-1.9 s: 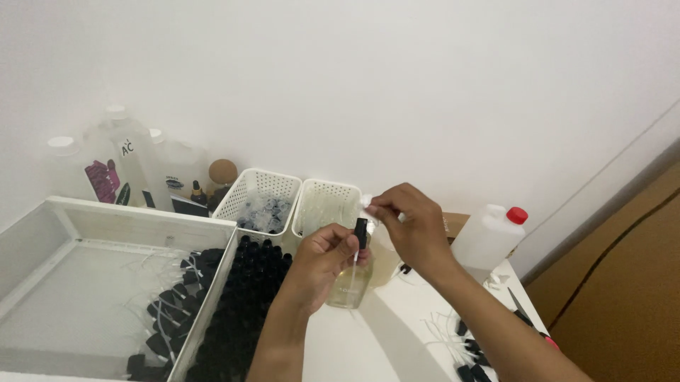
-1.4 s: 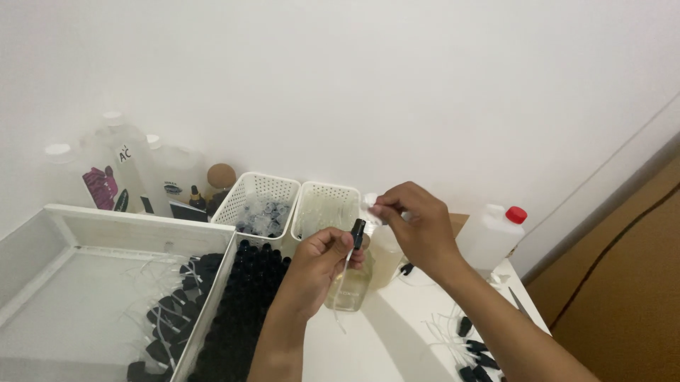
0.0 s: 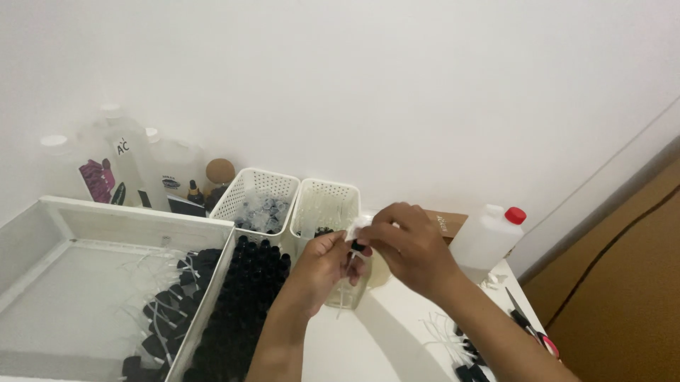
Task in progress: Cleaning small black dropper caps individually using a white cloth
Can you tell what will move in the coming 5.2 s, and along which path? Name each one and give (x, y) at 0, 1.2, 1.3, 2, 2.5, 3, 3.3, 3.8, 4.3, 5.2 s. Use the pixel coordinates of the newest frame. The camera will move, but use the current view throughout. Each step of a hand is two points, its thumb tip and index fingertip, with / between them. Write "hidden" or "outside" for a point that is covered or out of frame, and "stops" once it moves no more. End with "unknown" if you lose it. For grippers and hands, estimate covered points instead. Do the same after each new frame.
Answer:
black spray cap with dip tube: (358, 246) (363, 231) (357, 238) (365, 239) (356, 239) (360, 243) (358, 246) (360, 247) (358, 236) (354, 240)
white cloth: (359, 226) (355, 238) (372, 214) (374, 210) (368, 229) (372, 221) (366, 227) (365, 238) (400, 211) (376, 249)
left hand: (351, 235)/(368, 244) (347, 236)/(358, 243) (345, 234)/(357, 236) (356, 236)/(374, 242) (349, 234)/(350, 241) (350, 236)/(363, 241) (352, 235)/(350, 245) (356, 241)/(353, 246) (350, 245)/(361, 236) (387, 252)/(367, 248)
right hand: (365, 234)/(365, 237) (372, 238)/(363, 240) (381, 218)/(378, 220) (385, 218)/(383, 222) (375, 238)/(377, 233) (382, 229)/(383, 227) (374, 236)/(373, 236) (379, 242)/(378, 242) (408, 221)/(406, 220) (382, 251)/(369, 264)

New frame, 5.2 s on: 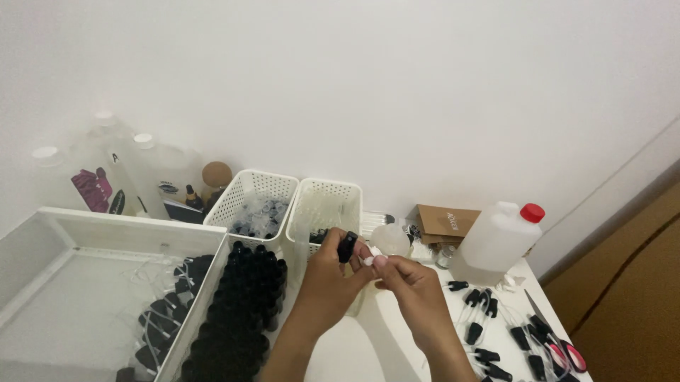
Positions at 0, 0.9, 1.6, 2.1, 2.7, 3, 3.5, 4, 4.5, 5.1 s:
black spray cap with dip tube: (346, 247) (335, 239) (333, 242) (337, 245) (348, 248) (341, 245) (344, 248) (342, 254) (337, 245) (336, 244)
white cloth: (372, 257) (378, 263) (384, 262) (374, 276) (391, 276) (380, 270) (376, 276) (374, 285) (381, 263) (382, 271)
left hand: (382, 261)/(362, 255) (372, 256)/(358, 240) (372, 268)/(350, 253) (373, 272)/(356, 256) (392, 276)/(367, 256) (377, 268)/(363, 250) (374, 272)/(359, 256) (368, 277)/(356, 266) (372, 259)/(358, 249) (365, 255)/(350, 256)
right hand: (377, 259)/(365, 273) (386, 262)/(380, 251) (417, 258)/(414, 240) (375, 290)/(382, 287) (382, 274)/(380, 260) (398, 258)/(387, 241) (385, 262)/(386, 233) (393, 261)/(392, 252) (374, 267)/(367, 251) (396, 281)/(390, 277)

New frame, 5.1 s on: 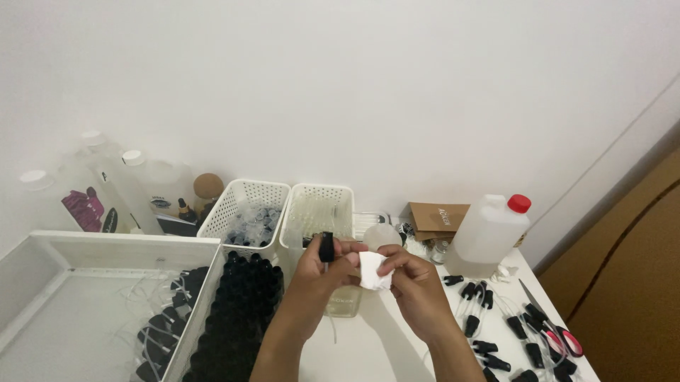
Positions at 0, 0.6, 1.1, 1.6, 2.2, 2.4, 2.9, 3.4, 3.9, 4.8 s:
black spray cap with dip tube: (326, 247) (333, 251) (354, 253) (362, 256) (366, 258) (324, 245) (169, 305) hidden hidden hidden
white cloth: (374, 271) (369, 280) (409, 244) (390, 244) (416, 245) (437, 247) (503, 242) (535, 239) (550, 241) (495, 249)
black spray cap with dip tube: hidden hidden (406, 268) (406, 268) (406, 268) (406, 268) (406, 268) (406, 268) (391, 258) (340, 226)
left hand: (355, 256)/(341, 258) (361, 269)/(349, 260) (354, 263)/(366, 251) (366, 275)/(359, 257) (367, 270)/(364, 257) (329, 254)/(334, 229) (150, 327)/(167, 297) (182, 319)/(181, 318) (418, 275)/(418, 268) (346, 230)/(326, 224)
right hand: (389, 279)/(383, 276) (364, 275)/(357, 262) (416, 243)/(416, 235) (396, 242)/(401, 240) (424, 239)/(425, 237) (439, 240)/(443, 235) (507, 235)/(510, 229) (544, 235)/(544, 231) (561, 237)/(559, 231) (499, 245)/(496, 240)

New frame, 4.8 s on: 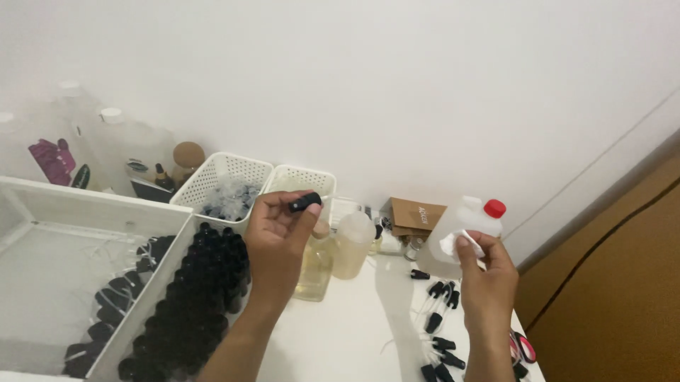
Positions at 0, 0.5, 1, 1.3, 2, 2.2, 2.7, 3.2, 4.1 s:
white cloth: (460, 244) (415, 210) (305, 206) (304, 213) (305, 215) (319, 216) (374, 218) (342, 201) (410, 140)
black spray cap with dip tube: (305, 202) (279, 206) (272, 205) (280, 210) (281, 213) (271, 209) (257, 196) (291, 215) (300, 211)
left hand: (313, 208)/(294, 200) (302, 211)/(299, 194) (288, 203)/(295, 194) (293, 205)/(300, 199) (290, 203)/(297, 208) (278, 200)/(287, 205) (258, 191)/(264, 192) (318, 220)/(309, 213) (320, 223)/(316, 217)
right hand: (463, 240)/(462, 236) (417, 208)/(419, 201) (308, 217)/(299, 216) (305, 228)/(303, 216) (315, 223)/(303, 214) (333, 220)/(322, 217) (384, 222)/(374, 221) (343, 199)/(344, 196) (410, 134)/(415, 136)

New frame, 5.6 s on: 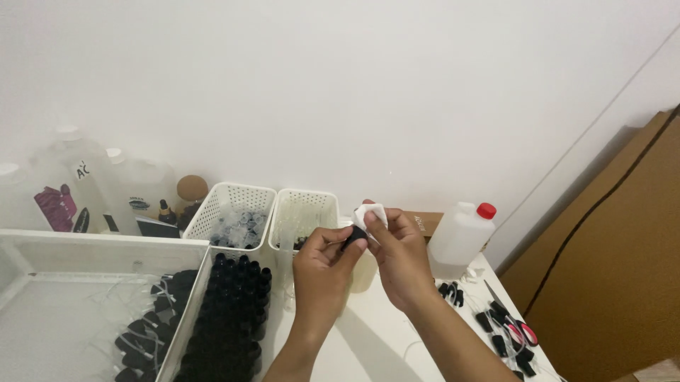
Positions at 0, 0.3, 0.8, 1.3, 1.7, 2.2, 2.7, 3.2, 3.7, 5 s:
white cloth: (370, 219) (391, 200) (431, 170) (378, 211) (433, 159) (356, 233) (359, 242) (345, 236) (359, 217) (364, 218)
black spray cap with dip tube: (355, 237) (358, 239) (347, 233) (353, 241) (343, 234) (345, 225) (353, 245) (346, 242) (354, 237) (362, 239)
left hand: (362, 242)/(353, 234) (367, 245)/(359, 238) (357, 236)/(347, 229) (360, 243)/(359, 242) (344, 241)/(349, 229) (346, 234)/(348, 218) (351, 233)/(356, 243) (348, 230)/(361, 235) (341, 231)/(357, 233) (357, 245)/(362, 228)
right hand: (371, 215)/(371, 213) (391, 195)/(396, 196) (432, 165)/(433, 167) (387, 209)/(379, 204) (442, 159)/(438, 151) (361, 257)/(358, 226) (386, 248)/(360, 240) (364, 246)/(338, 235) (378, 225)/(354, 211) (378, 235)/(358, 219)

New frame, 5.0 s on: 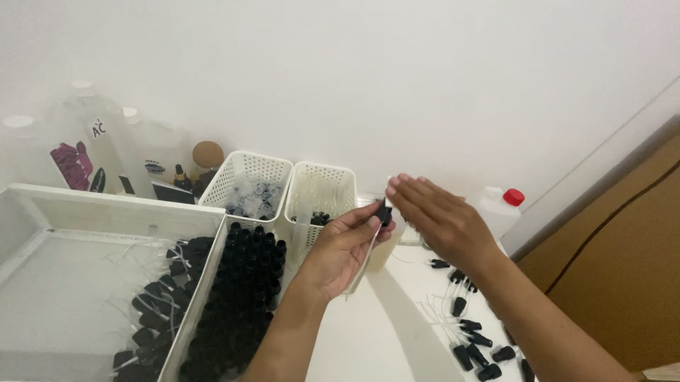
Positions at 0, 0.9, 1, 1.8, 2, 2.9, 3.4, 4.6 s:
white cloth: (390, 191) (384, 207) (385, 202) (378, 208) (383, 195) (395, 192) (383, 191) (377, 196)
black spray cap with dip tube: (382, 213) (377, 224) (377, 220) (378, 228) (385, 219) (387, 213) (377, 206) (369, 212)
left hand: (377, 220)/(383, 202) (375, 222)/(380, 196) (374, 225)/(377, 197) (378, 227)/(384, 208) (378, 228)/(381, 211) (376, 225)/(362, 215) (371, 217)/(356, 210) (365, 214)/(354, 211)
right hand: (404, 209)/(383, 191) (398, 228)/(377, 214) (399, 225)/(378, 211) (395, 221)/(371, 207) (405, 212)/(379, 199) (413, 202)/(388, 189) (406, 203)/(380, 194) (391, 214)/(369, 200)

